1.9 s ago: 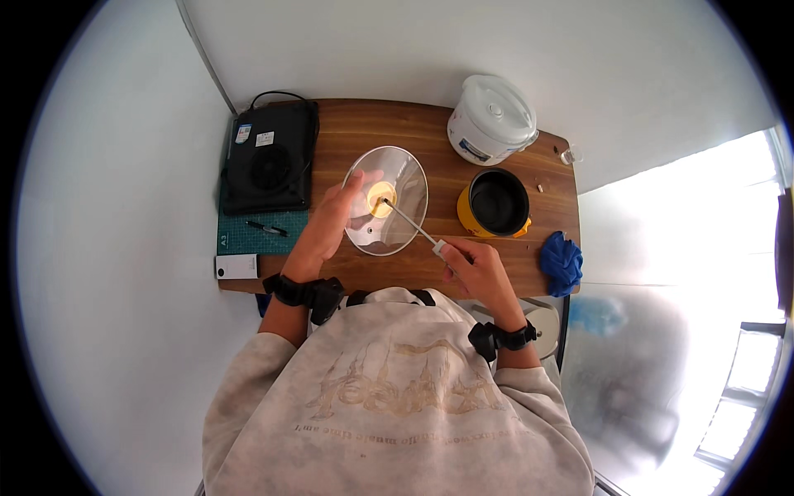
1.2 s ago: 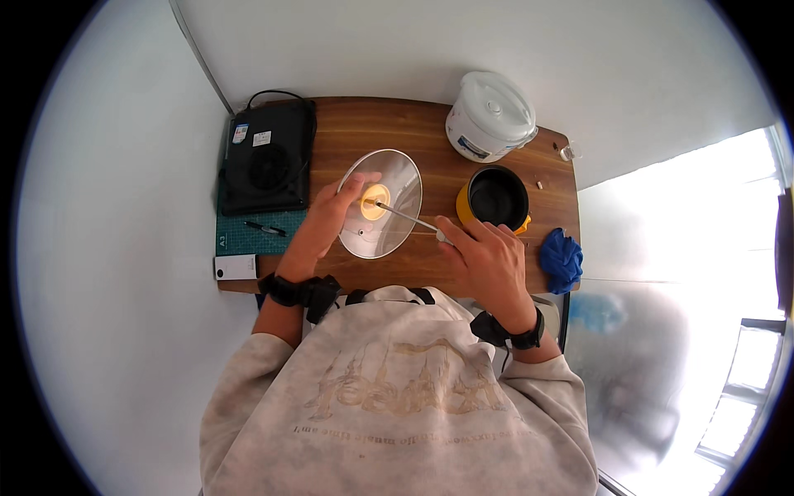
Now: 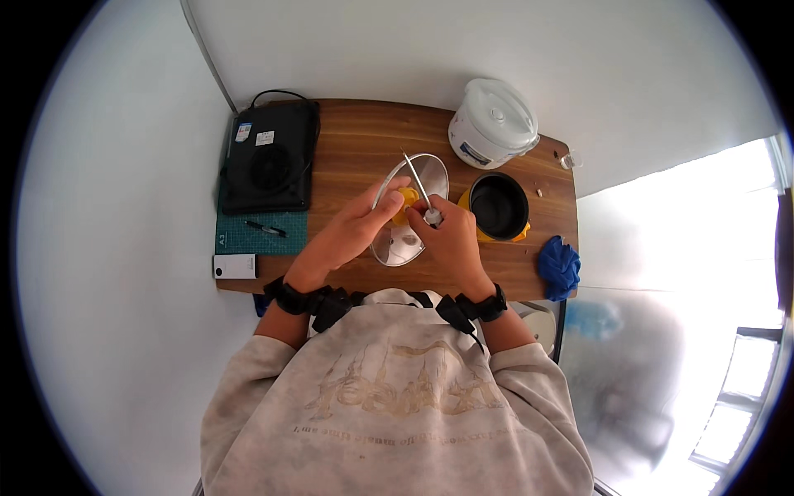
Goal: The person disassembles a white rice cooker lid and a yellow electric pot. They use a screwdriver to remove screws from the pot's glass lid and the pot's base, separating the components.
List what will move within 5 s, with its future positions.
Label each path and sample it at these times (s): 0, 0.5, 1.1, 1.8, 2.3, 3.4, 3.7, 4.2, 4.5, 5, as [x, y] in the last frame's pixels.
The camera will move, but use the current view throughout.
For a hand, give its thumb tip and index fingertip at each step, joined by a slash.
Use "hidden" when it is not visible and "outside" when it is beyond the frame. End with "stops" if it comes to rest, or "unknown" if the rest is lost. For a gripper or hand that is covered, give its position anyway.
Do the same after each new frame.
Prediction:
round glass pot lid: [409, 210] [412, 219] [414, 221] [386, 191] [387, 195] stops
yellow lid knob: [404, 203] [409, 210] [407, 218] [381, 189] [383, 193] stops
gray and white screwdriver: [428, 206] [423, 208] [420, 215] [445, 234] [448, 233] [443, 232] stops
left hand: [395, 196]/[406, 184] [404, 200]/[414, 183] [398, 217]/[410, 203] [358, 194]/[374, 176] [363, 192]/[373, 179] [361, 193]/[372, 181] [361, 193]/[371, 182] [362, 193]/[372, 182] [363, 193]/[373, 182] [371, 196]/[377, 185]
right hand: [410, 213]/[417, 213] [412, 221]/[421, 213] [407, 229]/[420, 216] [453, 266]/[454, 222] [458, 250]/[462, 230] [455, 247]/[455, 227] stops

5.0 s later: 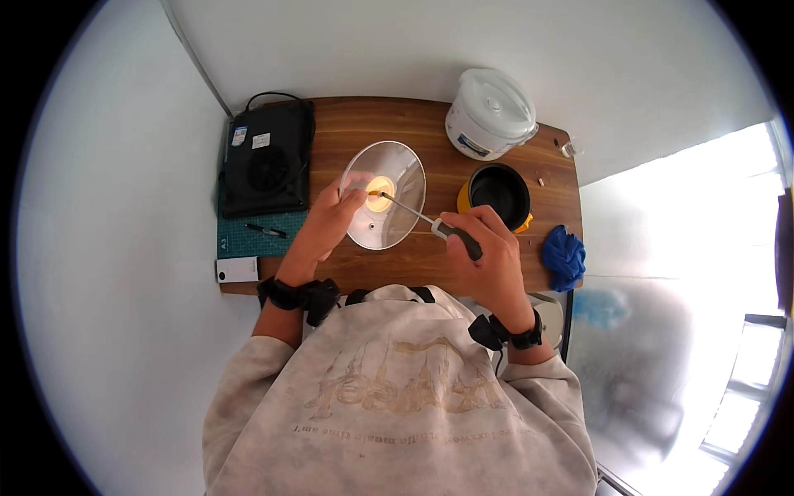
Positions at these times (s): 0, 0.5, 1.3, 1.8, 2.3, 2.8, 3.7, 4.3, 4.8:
round glass pot lid: [382, 195] [382, 195] [385, 207] [391, 212] [382, 196] [372, 183] stops
yellow lid knob: [380, 193] [378, 194] [380, 205] [386, 210] [377, 192] [364, 179] [370, 182] stops
gray and white screwdriver: [434, 224] [434, 219] [440, 225] [436, 227] [436, 217] [429, 215] [441, 209] [439, 210] [439, 216]
small screw with white washer: hidden hidden [383, 207] [388, 211] [379, 195] [369, 180] [374, 183] stops
left hand: [365, 193]/[372, 181] [364, 192]/[368, 181] [363, 198]/[378, 189] [371, 204]/[383, 195] [363, 193]/[371, 180] [353, 181]/[356, 165] [356, 182]/[366, 168] [354, 183]/[366, 171] [349, 181]/[359, 171]
right hand: [452, 237]/[450, 218] [454, 224]/[464, 225] [458, 243]/[473, 232] [450, 244]/[454, 225] [463, 225]/[474, 215] [450, 234]/[465, 221] [461, 225]/[479, 209] [457, 227]/[468, 213] [465, 241]/[465, 235]

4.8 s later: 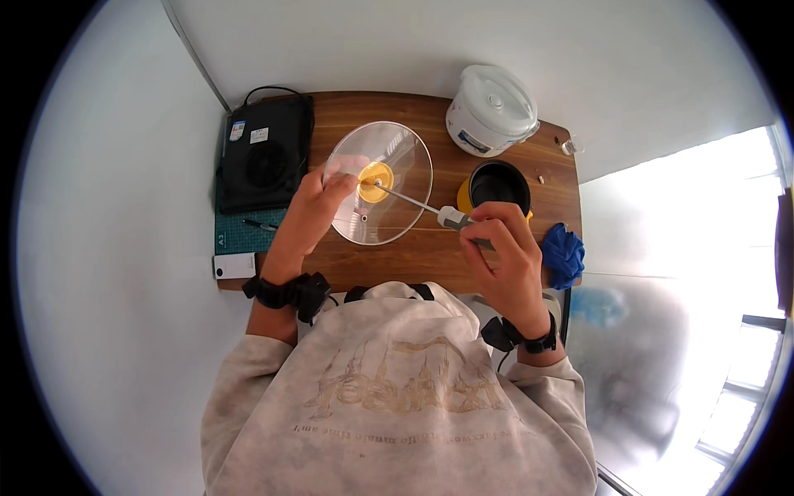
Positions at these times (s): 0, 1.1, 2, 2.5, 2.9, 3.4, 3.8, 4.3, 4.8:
round glass pot lid: [377, 182] [379, 184] [380, 185] [383, 196] [387, 199] [380, 191] [387, 197] [382, 188] [381, 189]
yellow lid knob: [375, 182] [377, 184] [378, 184] [378, 194] [382, 197] [376, 189] [380, 195] [375, 185] [376, 187]
small screw with white washer: [377, 184] [379, 185] [380, 185] [380, 196] [385, 199] [378, 190] [383, 196] [379, 187] [380, 188]
left hand: [350, 178]/[361, 167] [351, 177]/[366, 164] [356, 181]/[361, 171] [360, 190]/[373, 179] [364, 191]/[376, 182] [356, 184]/[370, 172] [362, 189]/[374, 178] [361, 185]/[372, 172] [360, 187]/[370, 173]
right hand: [468, 240]/[469, 234] [471, 241]/[477, 231] [463, 234]/[475, 218] [467, 236]/[469, 229] [451, 240]/[470, 207] [459, 236]/[478, 216] [454, 248]/[457, 240] [458, 234]/[473, 196] [453, 242]/[462, 227]

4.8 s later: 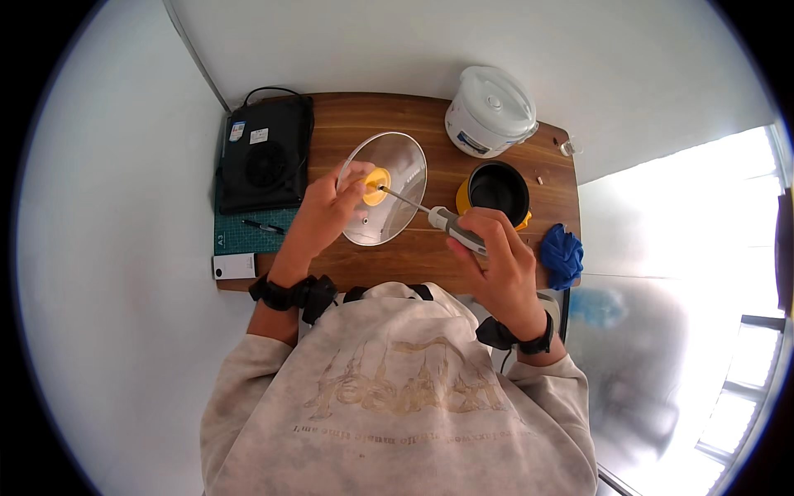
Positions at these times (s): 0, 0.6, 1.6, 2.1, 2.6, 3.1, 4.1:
round glass pot lid: [381, 188] [383, 186] [385, 189] [384, 187] [382, 187] [380, 185] [401, 192]
yellow lid knob: [376, 186] [378, 183] [379, 185] [377, 182] [376, 184] [374, 182] [397, 189]
gray and white screwdriver: [434, 216] [443, 218] [444, 218] [442, 215] [446, 218] [444, 217] [448, 200]
small screw with white washer: [380, 187] [382, 185] [384, 188] [383, 184] [382, 186] [381, 184] [402, 193]
left hand: [360, 186]/[370, 172] [363, 183]/[372, 169] [365, 186]/[373, 171] [362, 184]/[369, 169] [362, 184]/[371, 169] [359, 183]/[368, 168] [380, 184]/[389, 172]
right hand: [452, 240]/[461, 225] [459, 237]/[468, 213] [464, 240]/[465, 216] [465, 249]/[458, 228] [466, 244]/[465, 220] [463, 236]/[466, 214] [430, 211]/[434, 204]

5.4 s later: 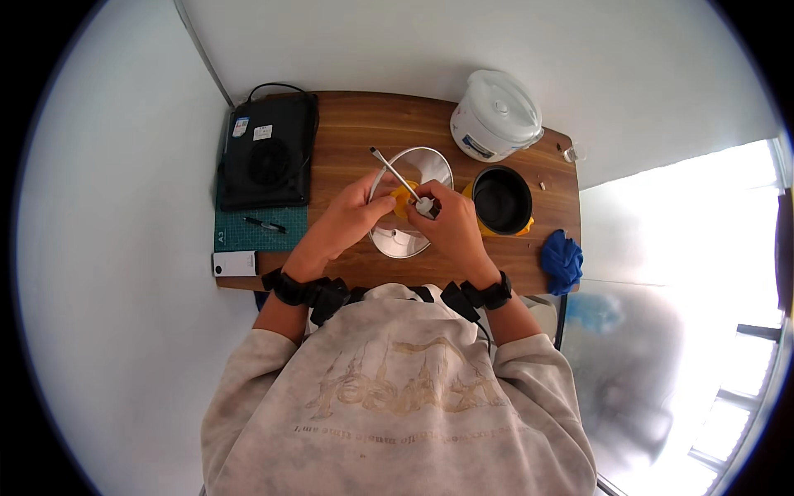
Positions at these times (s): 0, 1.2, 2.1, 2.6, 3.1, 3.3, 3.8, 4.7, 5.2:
round glass pot lid: [409, 202] [400, 209] [352, 207] [358, 204] [363, 206] [353, 206] [354, 200] [384, 227] [348, 191]
yellow lid knob: [403, 201] [397, 203] [338, 213] [346, 213] stops
gray and white screwdriver: [417, 198] [437, 192] [432, 215] [445, 228] [441, 232] [441, 229] [442, 221] stops
small screw with white washer: hidden [402, 208] [345, 212] hidden hidden hidden [351, 204] hidden hidden
left hand: [392, 197]/[402, 185] [380, 197]/[391, 189] [326, 205]/[333, 201] [335, 207]/[340, 204] [340, 208]/[344, 206] [330, 208]/[333, 204] [327, 206]/[335, 188] [358, 225]/[368, 212] [314, 208]/[314, 199]
right hand: [409, 209]/[417, 197] [425, 207]/[430, 201] [423, 221]/[426, 221] [444, 239]/[448, 228] [440, 241]/[445, 230] [440, 241]/[445, 230] [411, 222]/[410, 210] [389, 241]/[394, 235] [419, 233]/[419, 231]

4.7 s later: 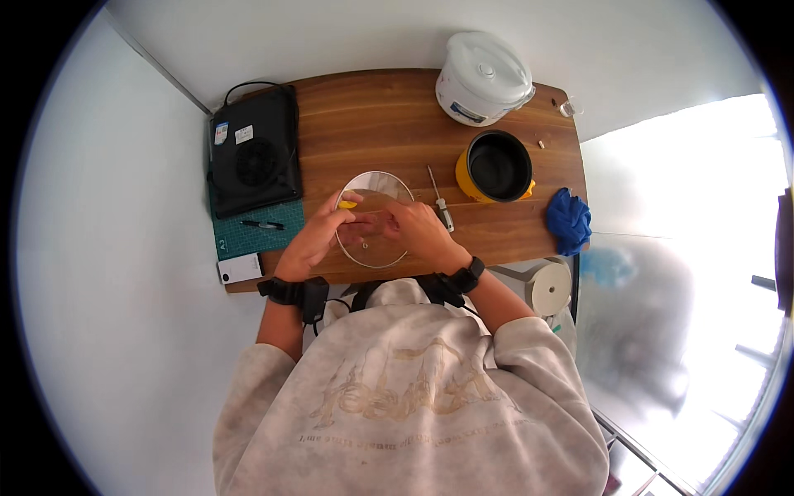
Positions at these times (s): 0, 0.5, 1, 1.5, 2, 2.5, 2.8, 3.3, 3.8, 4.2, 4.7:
round glass pot lid: [375, 218] [359, 159] [381, 130] [400, 117] [403, 117] [413, 127] stops
yellow electric pot: [495, 167] [495, 167] [495, 167] [495, 167] [495, 167] [495, 167] [495, 167] [494, 168] [498, 163] [488, 179] [427, 179]
left hand: [352, 214]/[361, 199] [307, 201]/[306, 192] [333, 177]/[326, 173] [354, 165]/[346, 161] [351, 158]/[349, 162] [344, 160]/[344, 165] [349, 170]/[353, 171] [353, 184]/[361, 186] [366, 174]/[371, 169] [438, 206]/[451, 133] [412, 193]/[391, 138]
right hand: [387, 225]/[390, 218] [419, 208]/[419, 206] [413, 203]/[414, 200] [390, 207]/[390, 206] [377, 212]/[374, 206] [489, 189]/[487, 187] [538, 166]/[547, 161] [514, 178]/[518, 178] [528, 178]/[525, 184] [503, 183]/[485, 186] [469, 175]/[448, 206]

